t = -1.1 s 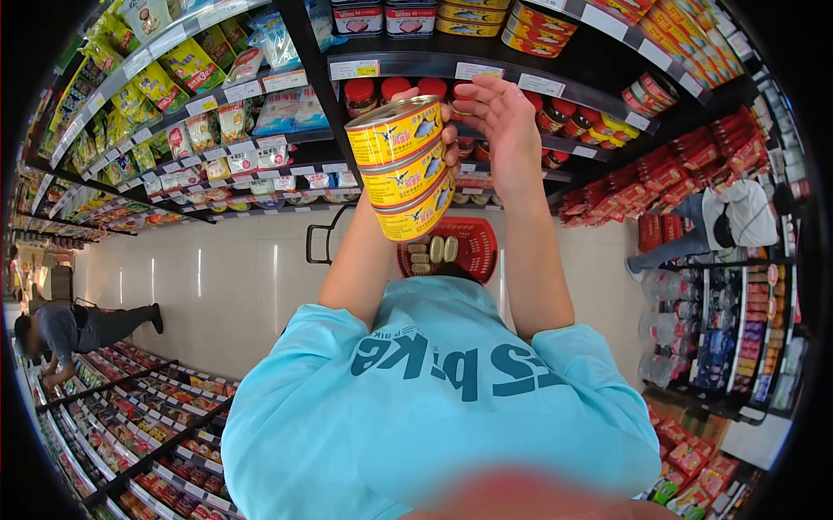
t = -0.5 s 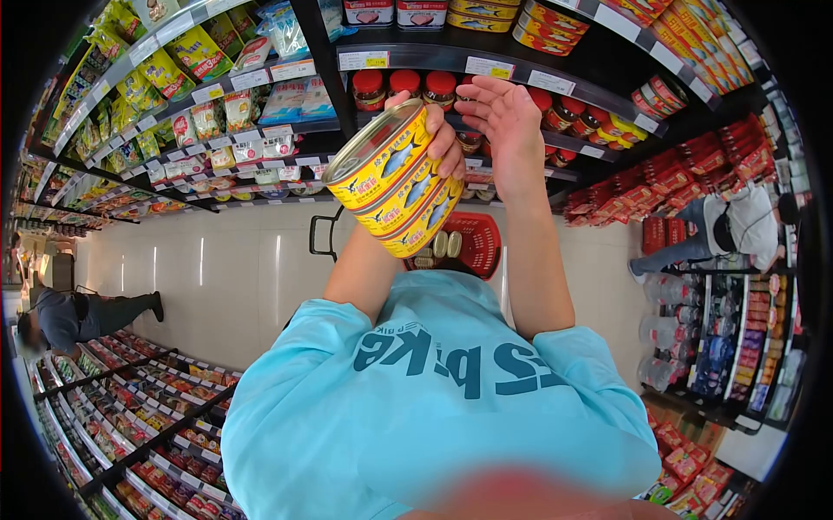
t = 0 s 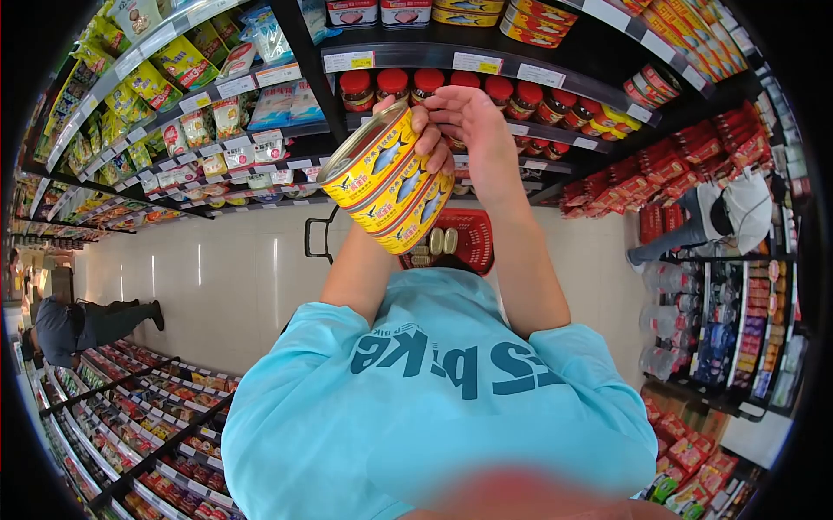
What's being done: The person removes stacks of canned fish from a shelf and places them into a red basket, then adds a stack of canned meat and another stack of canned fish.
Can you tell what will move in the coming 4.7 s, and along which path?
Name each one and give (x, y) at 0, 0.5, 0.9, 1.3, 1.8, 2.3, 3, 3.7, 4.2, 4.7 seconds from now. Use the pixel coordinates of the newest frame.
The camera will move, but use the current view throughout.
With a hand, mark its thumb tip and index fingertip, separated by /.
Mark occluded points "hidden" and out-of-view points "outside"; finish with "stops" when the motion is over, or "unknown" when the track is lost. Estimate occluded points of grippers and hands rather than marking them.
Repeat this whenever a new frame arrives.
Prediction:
stack of three yellow fish cans: (389, 178) (393, 164) (424, 123) (438, 122) (473, 132) (506, 143) (563, 146) (588, 155) (583, 155) (560, 144)
left hand: (389, 102)/(412, 131) (371, 98)/(408, 103) (360, 87)/(398, 84) (376, 83)/(403, 86) (418, 84)/(443, 96) (468, 91)/(483, 108) (542, 104)/(539, 104) (607, 154)/(579, 125) (583, 141)/(567, 124) (550, 126)/(539, 110)
right hand: (481, 93)/(440, 94) (436, 112)/(415, 110) (425, 103)/(447, 90) (450, 90)/(460, 97) (497, 98)/(487, 105) (545, 105)/(520, 121) (604, 126)/(571, 125) (627, 139)/(594, 132) (627, 136)/(596, 126) (616, 125)/(582, 117)

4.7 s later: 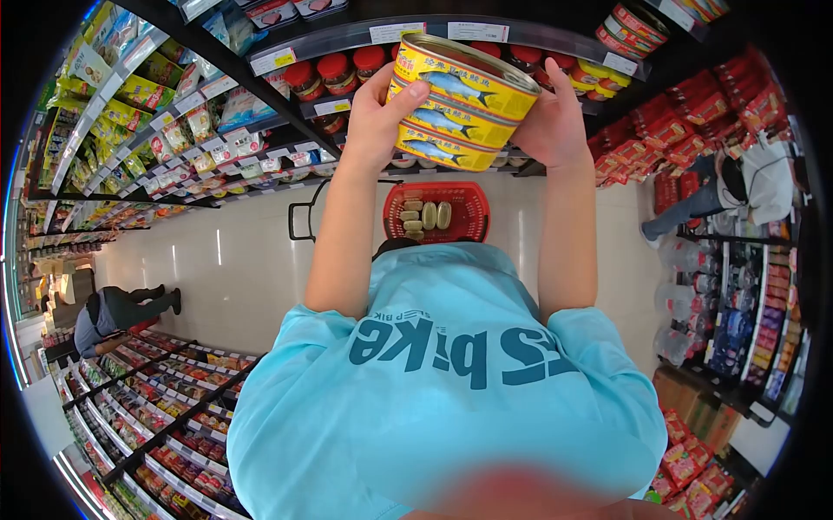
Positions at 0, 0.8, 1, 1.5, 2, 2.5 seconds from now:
stack of three yellow fish cans: (458, 104) (433, 167) (438, 187) (443, 213) (450, 218) (460, 217)
left hand: (426, 86)/(427, 70) (425, 155)/(411, 125) (431, 178)/(407, 171) (439, 210)/(418, 212) (449, 217)/(438, 214) (462, 221)/(449, 213)
right hand: (539, 67)/(494, 66) (462, 150)/(434, 144) (460, 176)/(442, 178) (450, 208)/(446, 215) (453, 208)/(446, 215) (462, 210)/(459, 216)

